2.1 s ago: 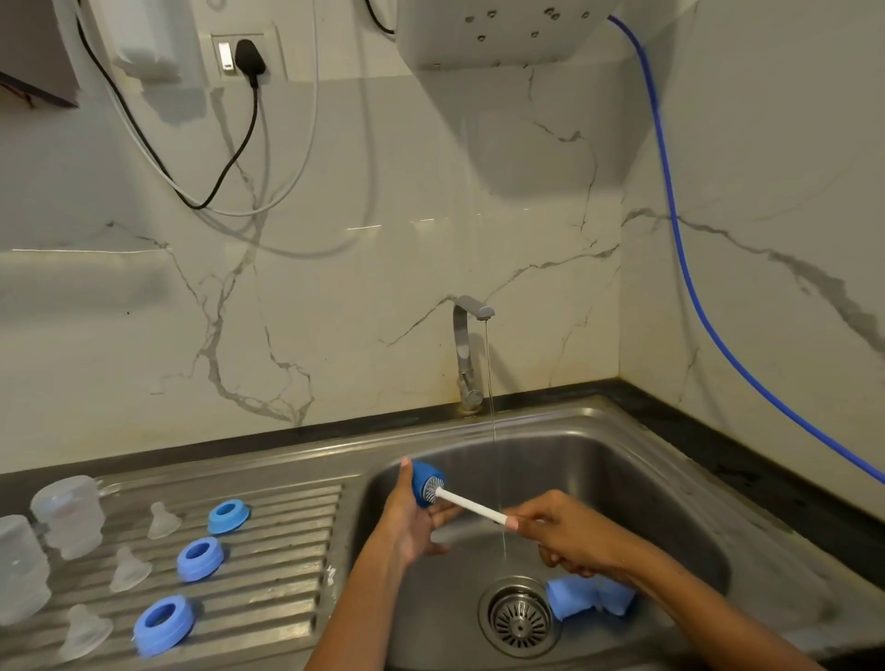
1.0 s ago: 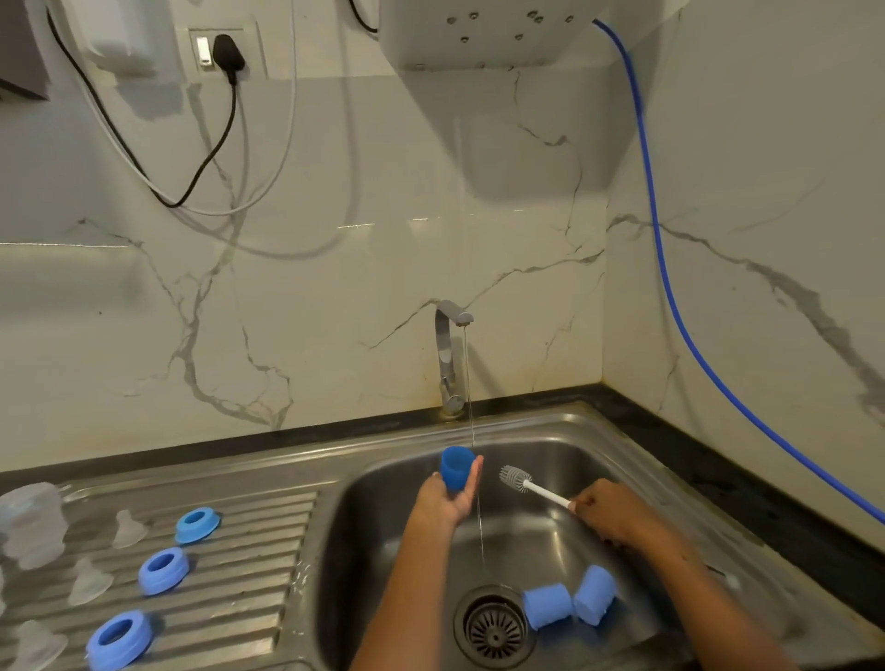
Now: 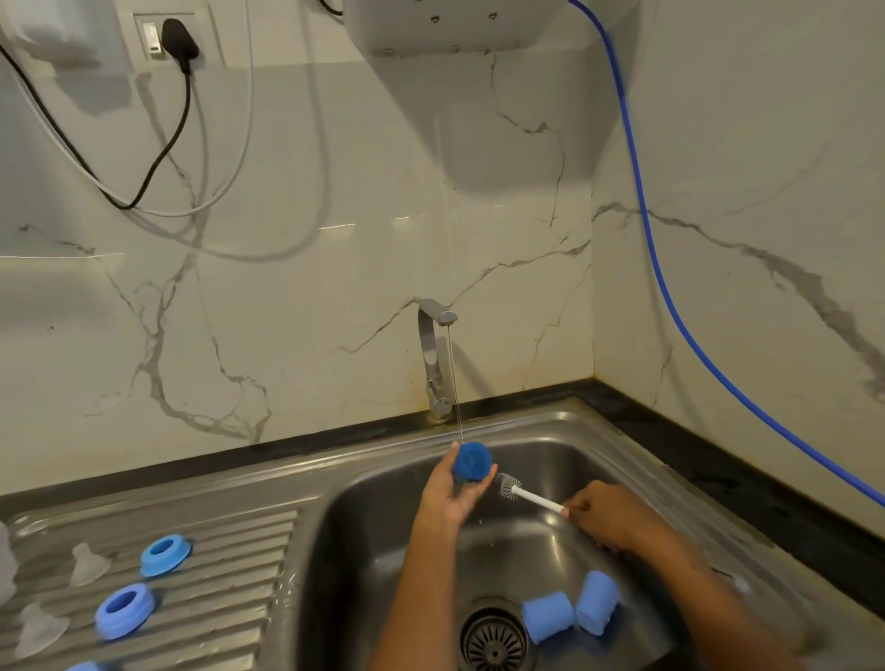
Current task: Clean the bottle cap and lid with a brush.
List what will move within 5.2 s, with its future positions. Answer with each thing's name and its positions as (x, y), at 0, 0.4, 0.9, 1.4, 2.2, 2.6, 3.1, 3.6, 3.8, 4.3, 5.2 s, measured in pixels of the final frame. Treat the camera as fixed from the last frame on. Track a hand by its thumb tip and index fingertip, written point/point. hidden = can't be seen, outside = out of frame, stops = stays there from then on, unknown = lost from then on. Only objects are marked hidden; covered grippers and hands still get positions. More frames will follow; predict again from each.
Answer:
white and grey bottle brush: (555, 508) (556, 509) (554, 511) (552, 513) (537, 521) (529, 526) (526, 533) (526, 534) (529, 533) (526, 531) (536, 515)
dark blue dome cap: (472, 462) (463, 453) (458, 446) (474, 444) (460, 466) (396, 518) (408, 569) (430, 528) (396, 551) (249, 509) (244, 520)
left hand: (464, 446)/(476, 449) (451, 445)/(468, 438) (448, 442)/(468, 429) (479, 452)/(463, 428) (470, 460)/(457, 458) (413, 520)/(385, 496) (417, 583)/(395, 545) (429, 556)/(415, 532) (407, 559)/(386, 519) (262, 517)/(238, 489) (271, 475)/(249, 456)
right hand: (561, 504)/(567, 521) (560, 504)/(568, 522) (558, 508)/(569, 531) (558, 512)/(573, 536) (545, 521)/(557, 543) (539, 529)/(547, 544) (533, 534)/(540, 548) (534, 536)/(533, 537) (537, 536)/(539, 542) (532, 537)/(546, 554) (541, 514)/(550, 536)

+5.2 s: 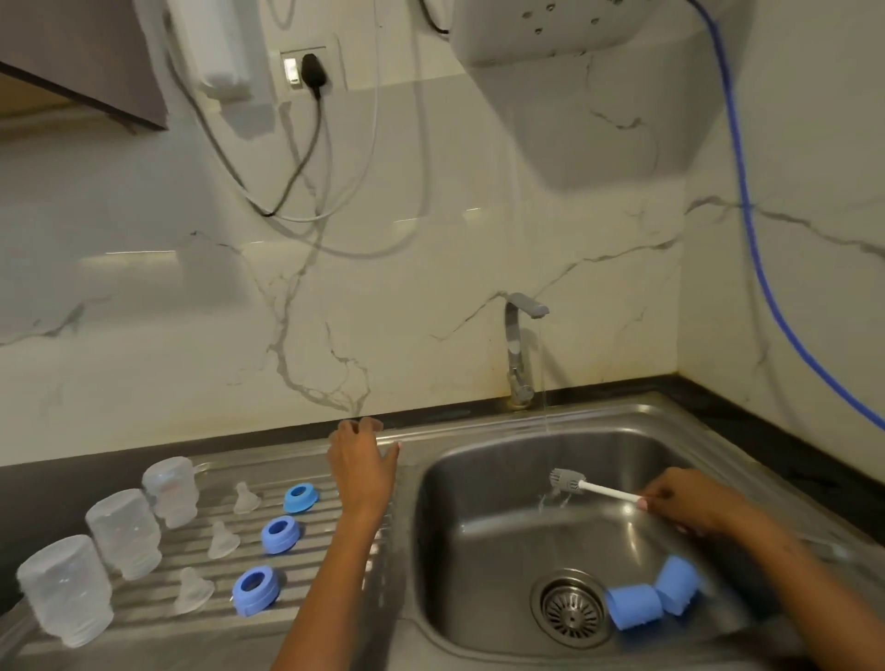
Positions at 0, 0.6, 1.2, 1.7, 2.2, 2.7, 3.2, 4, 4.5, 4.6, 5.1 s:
white and grey bottle brush: (631, 498) (682, 487) (666, 492) (608, 494) (575, 505) (563, 503) (561, 503) (554, 511) (565, 476) (561, 484) (556, 511)
light blue bottle lid: (633, 606) (643, 605) (569, 518) (487, 475) (486, 469) (487, 461) (485, 463) (482, 468) (470, 458) (470, 457) (474, 466)
left hand: (395, 440)/(378, 423) (662, 617)/(636, 582) (587, 524)/(566, 507) (491, 461)/(486, 475) (487, 459)/(488, 472) (474, 446)/(493, 442) (494, 449)/(494, 448) (481, 446)/(491, 453) (470, 441)/(481, 449) (472, 442)/(483, 447) (474, 447)/(486, 454)
right hand: (636, 498)/(645, 519) (690, 487)/(695, 502) (676, 491)/(681, 504) (620, 495)/(609, 499) (582, 508)/(564, 503) (572, 505)/(548, 485) (570, 505)/(549, 491) (562, 511)/(541, 503) (582, 481)/(558, 451) (572, 495)/(552, 474) (565, 513)/(545, 500)

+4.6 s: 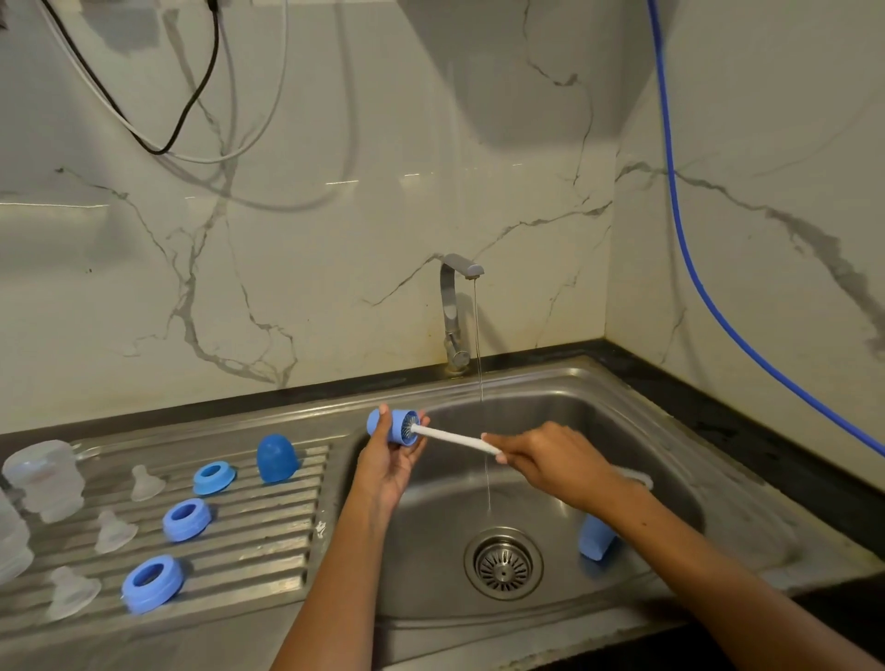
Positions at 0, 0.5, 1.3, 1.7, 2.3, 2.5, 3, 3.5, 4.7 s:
white and grey bottle brush: (484, 445) (479, 472) (500, 467) (489, 479) (480, 458) (485, 450) (494, 445) (492, 455) (519, 454)
light blue bottle lid: (394, 425) (398, 434) (398, 434) (411, 454) (410, 458) (405, 454) (419, 451) (416, 444) (404, 431)
left hand: (395, 408)/(407, 414) (397, 413)/(410, 420) (388, 411)/(411, 425) (417, 429)/(421, 448) (411, 438)/(423, 461) (406, 432)/(418, 452) (421, 429)/(429, 449) (418, 421)/(428, 442) (398, 418)/(404, 419)
right hand: (495, 455)/(476, 436) (487, 473)/(468, 462) (509, 466)/(487, 461) (499, 483)/(484, 488) (510, 456)/(474, 425) (513, 459)/(483, 431) (525, 473)/(496, 443) (504, 462)/(486, 440) (530, 450)/(509, 438)

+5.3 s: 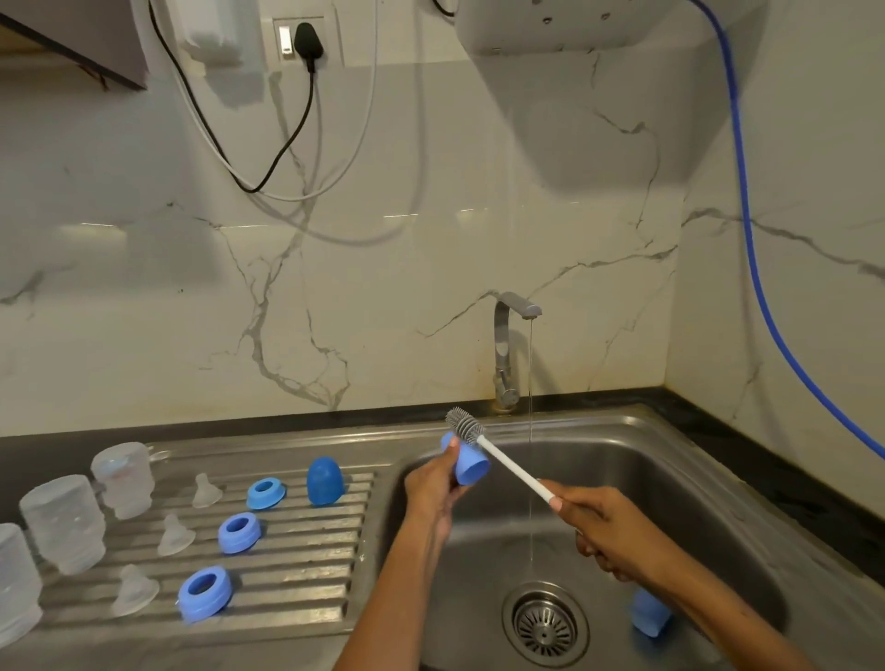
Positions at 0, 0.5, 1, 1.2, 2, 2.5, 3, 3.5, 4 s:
white and grey bottle brush: (543, 493) (563, 512) (557, 504) (554, 513) (551, 504) (548, 497) (548, 498) (537, 482) (547, 517)
light blue bottle lid: (466, 458) (440, 460) (458, 459) (448, 469) (457, 460) (462, 455) (457, 453) (453, 435) (440, 461)
left hand: (458, 448)/(460, 455) (433, 449)/(435, 455) (446, 452)/(452, 453) (457, 452)/(458, 458) (455, 448)/(462, 448) (453, 438)/(471, 440) (456, 447)/(465, 449) (448, 433)/(463, 431) (450, 445)/(448, 457)
right hand: (553, 496)/(535, 477) (570, 505)/(553, 495) (564, 505)/(547, 490) (560, 508)/(541, 495) (556, 505)/(538, 488) (552, 497)/(534, 473) (553, 499)/(531, 473) (541, 483)/(524, 458) (553, 515)/(532, 500)

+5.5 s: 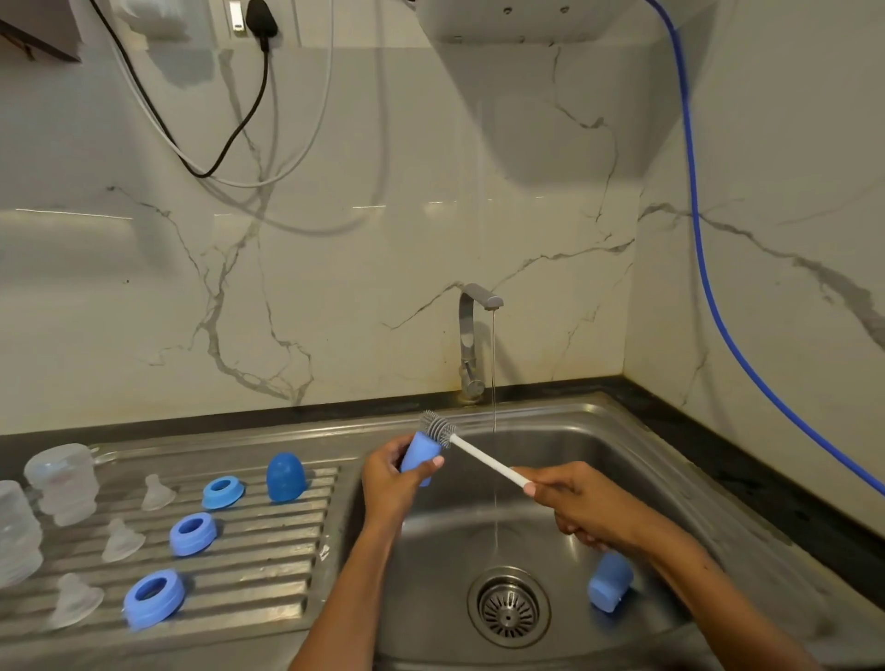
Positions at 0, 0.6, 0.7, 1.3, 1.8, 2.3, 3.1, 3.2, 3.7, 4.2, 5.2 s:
white and grey bottle brush: (520, 480) (514, 477) (514, 480) (510, 482) (566, 496) (583, 492) (581, 502) (578, 501) (584, 503) stops
light blue bottle lid: (420, 458) (439, 460) (430, 463) (418, 442) (432, 466) (481, 453) (496, 458) (492, 451) (495, 430) (502, 429) (480, 424)
left hand: (439, 461)/(420, 435) (460, 469)/(439, 440) (450, 464)/(427, 438) (412, 439)/(422, 438) (424, 455)/(436, 463) (471, 441)/(489, 455) (488, 450)/(496, 457) (486, 448)/(490, 455) (489, 427)/(493, 428) (508, 424)/(501, 416) (473, 423)/(490, 427)
right hand: (527, 484)/(508, 474) (517, 484)/(503, 466) (520, 484)/(502, 466) (514, 477)/(498, 462) (573, 498)/(574, 518) (584, 491)/(595, 511) (586, 500)/(593, 519) (586, 502)/(593, 521) (592, 505)/(600, 522) stops

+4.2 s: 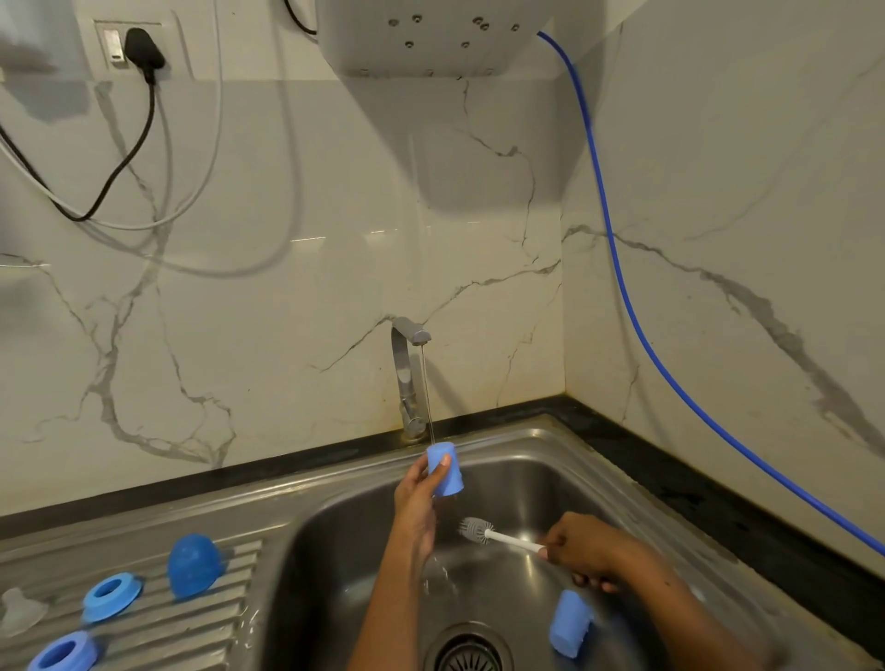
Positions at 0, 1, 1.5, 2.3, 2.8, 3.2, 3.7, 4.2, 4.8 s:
white and grey bottle brush: (532, 548) (533, 551) (534, 552) (526, 560) (508, 568) (497, 576) (498, 583) stops
light blue bottle lid: (444, 469) (421, 466) (440, 466) (403, 509) (371, 536) (384, 523) (364, 579) (383, 596) (428, 566)
left hand: (449, 464)/(442, 455) (413, 466)/(433, 467) (431, 471)/(455, 475) (396, 500)/(397, 503) (386, 533)/(366, 509) (385, 510)/(369, 500) (378, 562)/(357, 561) (393, 582)/(378, 575) (412, 594)/(412, 567)
right hand: (541, 545)/(555, 565) (541, 547)/(551, 568) (542, 551)/(551, 571) (535, 559)/(534, 574) (520, 568)/(511, 573) (506, 576)/(496, 573) (507, 582)/(499, 582) stops

